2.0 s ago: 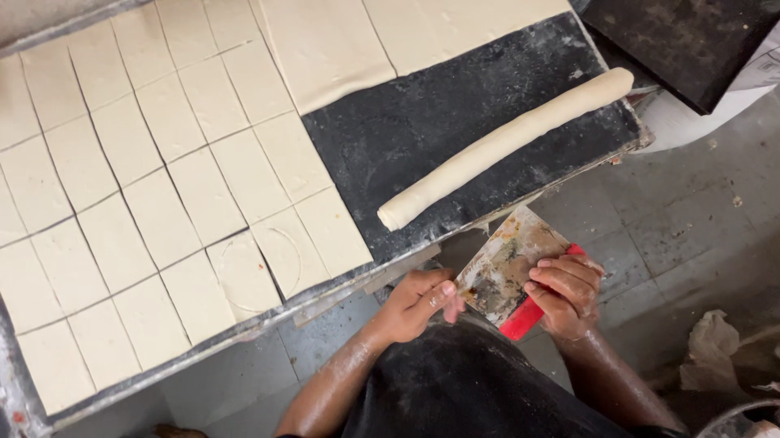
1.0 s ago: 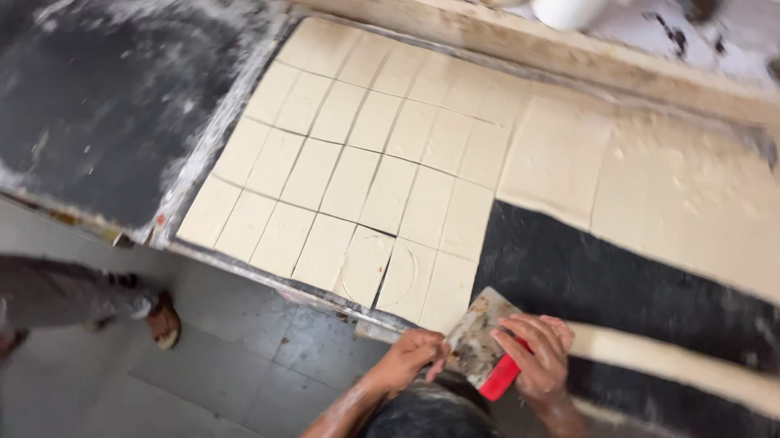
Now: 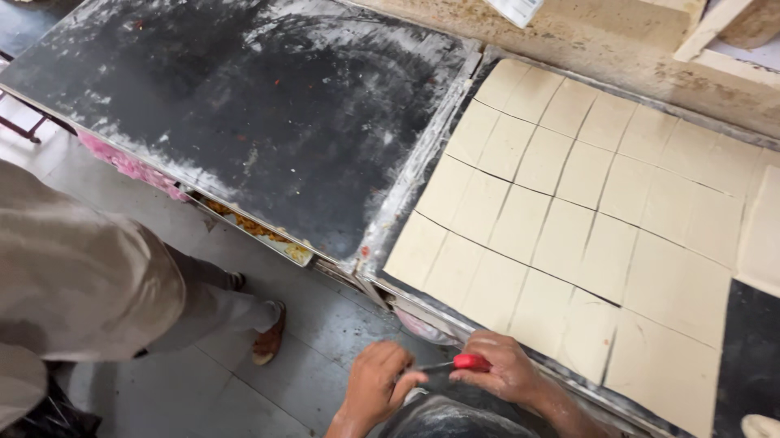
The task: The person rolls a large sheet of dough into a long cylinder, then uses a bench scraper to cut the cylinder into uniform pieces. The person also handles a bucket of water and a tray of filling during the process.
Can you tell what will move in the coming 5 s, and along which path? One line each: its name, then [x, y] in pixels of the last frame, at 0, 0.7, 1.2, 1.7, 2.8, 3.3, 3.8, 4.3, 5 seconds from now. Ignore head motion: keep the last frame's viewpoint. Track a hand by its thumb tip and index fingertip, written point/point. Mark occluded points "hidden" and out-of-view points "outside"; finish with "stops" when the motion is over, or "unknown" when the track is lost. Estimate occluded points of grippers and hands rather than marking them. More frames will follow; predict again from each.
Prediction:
stained bench scraper with red handle: [448, 365] [322, 213] [310, 159] [337, 155] [317, 150] [302, 141] [304, 122] [320, 141] [318, 141]
left hand: [430, 379]/[408, 367] [311, 242]/[290, 261] [300, 170]/[284, 192] [322, 146]/[304, 167] [308, 139]/[299, 159] [283, 141]/[279, 161] [296, 124]/[288, 144] [303, 142]/[301, 159] [301, 142]/[300, 159]
right hand: [455, 379]/[467, 362] [339, 235]/[345, 238] [326, 182]/[327, 186] [361, 180]/[359, 185] [341, 160]/[343, 172] [350, 39]/[357, 36] [317, 121]/[318, 134] outside [375, 76]/[367, 92]

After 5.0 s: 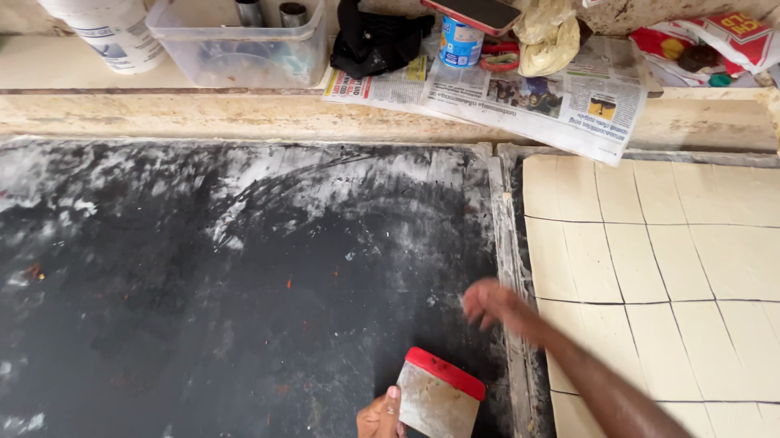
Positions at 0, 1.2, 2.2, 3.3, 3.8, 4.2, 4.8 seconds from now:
stained bench scraper with red handle: [439, 394] outside outside outside outside stops
left hand: [394, 390]/[404, 415] outside outside outside outside outside outside
right hand: [486, 291]/[469, 303] outside outside outside outside outside outside

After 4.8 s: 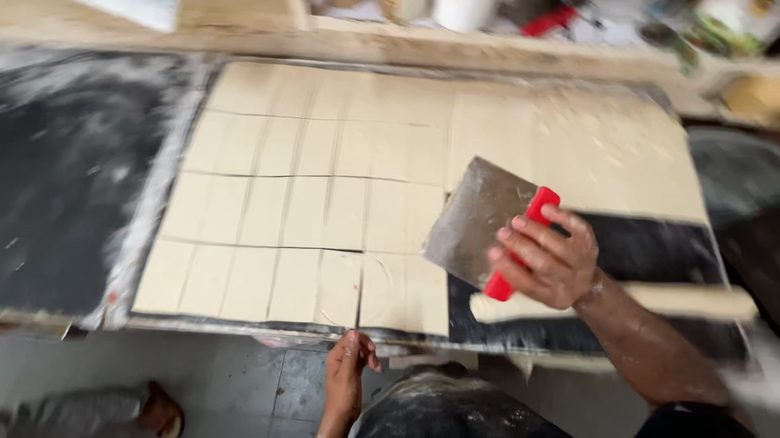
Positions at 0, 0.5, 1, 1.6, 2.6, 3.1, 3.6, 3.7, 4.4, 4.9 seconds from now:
shiny bench scraper with red handle: [490, 227] [590, 385] outside [642, 414] [503, 327] [490, 328] [559, 327] [570, 328] [655, 346] [659, 342]
small dough scrap: hidden hidden hidden hidden [480, 335] [480, 347] [476, 305] [478, 293] [540, 156] [539, 135]
left hand: [351, 334]/[371, 349] [399, 386]/[407, 407] [458, 373]/[461, 388] [472, 326]/[467, 313] [480, 339]/[476, 331] [480, 347]/[475, 342] [474, 305]/[472, 296] [478, 290]/[476, 283] [549, 157]/[544, 157] [544, 149]/[543, 139]
right hand: [497, 249]/[501, 256] [596, 388]/[608, 378] [549, 426]/[560, 418] [656, 418]/[675, 431] [506, 319]/[519, 305] [490, 329]/[503, 313] [560, 314]/[573, 305] [574, 314]/[587, 305] [662, 337]/[678, 342] [668, 337]/[685, 343]

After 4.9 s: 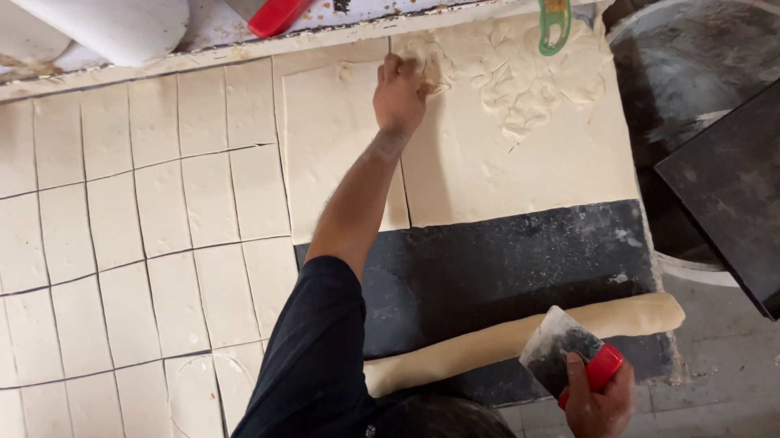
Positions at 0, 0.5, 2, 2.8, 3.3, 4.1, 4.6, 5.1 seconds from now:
shiny bench scraper with red handle: [567, 355] [559, 362] [363, 395] [386, 403] [378, 406] [396, 392] [399, 389] [410, 379]
long rolled dough cylinder: [518, 337] [518, 337] [492, 343] [501, 348] [502, 340] [513, 342] [514, 337] [529, 341]
left hand: [425, 89]/[422, 72] [450, 98]/[433, 72] [350, 408]/[341, 388] [360, 407]/[352, 377] [368, 402]/[359, 380] [368, 397]/[361, 375] [381, 395]/[373, 376] [385, 392]/[379, 370]
right hand: [573, 358]/[593, 359] [565, 357]/[583, 353] [364, 400]/[375, 375] [387, 405]/[399, 381] [380, 407]/[389, 382] [392, 391]/[402, 369] [401, 394]/[413, 369] [408, 375]/[422, 354]

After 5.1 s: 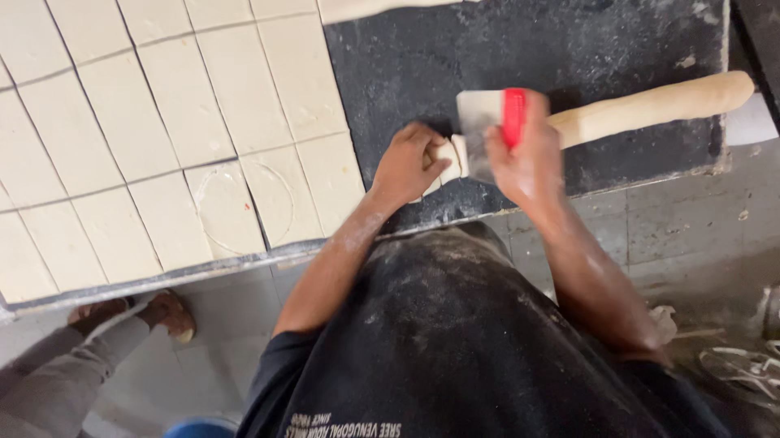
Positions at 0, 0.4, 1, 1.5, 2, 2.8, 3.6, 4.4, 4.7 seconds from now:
shiny bench scraper with red handle: [491, 128] [506, 140] [524, 124] [537, 139] [515, 121] [552, 141] [562, 128] [605, 115] [591, 121]
long rolled dough cylinder: [603, 118] [608, 112] [623, 115] [629, 118] [631, 105] [636, 121] [644, 115] [666, 117] [660, 114]
left hand: [447, 162]/[441, 138] [475, 158]/[472, 131] [472, 154]/[469, 135] [498, 154]/[492, 126] [500, 150]/[493, 128] [495, 157]/[498, 129] [524, 143]/[519, 123] [531, 140]/[536, 103] [542, 144]/[538, 116]
right hand: [490, 124]/[512, 93] [506, 138]/[530, 104] [522, 126]/[546, 93] [539, 136]/[562, 103] [518, 138]/[537, 107] [558, 146]/[583, 122] [561, 129]/[585, 93] [602, 113]/[630, 82] [591, 122]/[619, 89]

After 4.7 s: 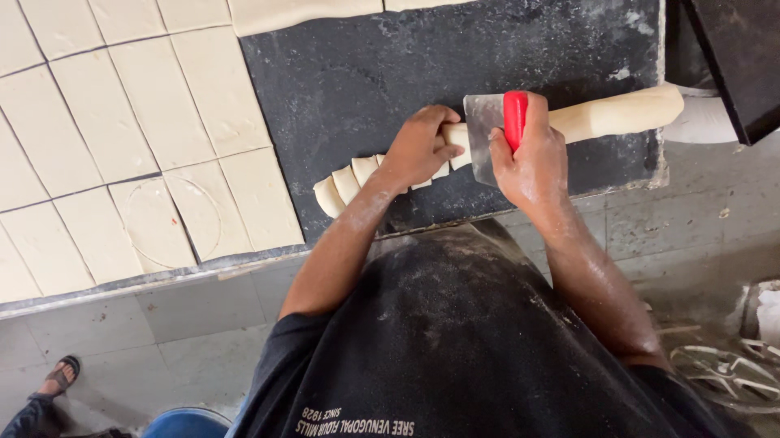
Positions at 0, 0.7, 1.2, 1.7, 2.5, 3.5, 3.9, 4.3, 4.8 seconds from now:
shiny bench scraper with red handle: [495, 131] [474, 103] [510, 131] [493, 123] [540, 117] [580, 112] [554, 100] [625, 97] [610, 108]
long rolled dough cylinder: [569, 123] [576, 128] [576, 127] [567, 126] [597, 116] [635, 112] [617, 112] [688, 105] [670, 106]
left hand: [459, 151]/[454, 123] [462, 145]/[451, 125] [475, 144]/[473, 113] [471, 144]/[466, 122] [499, 140]/[492, 110] [533, 131]/[532, 101] [533, 127]/[528, 104] [541, 125]/[543, 99] [562, 122]/[559, 98]
right hand: [495, 132]/[519, 99] [472, 108]/[495, 71] [512, 130]/[537, 94] [492, 131]/[516, 98] [539, 118]/[567, 80] [579, 111]/[612, 77] [556, 113]/[580, 81] [618, 100]/[654, 68] [609, 109]/[644, 75]

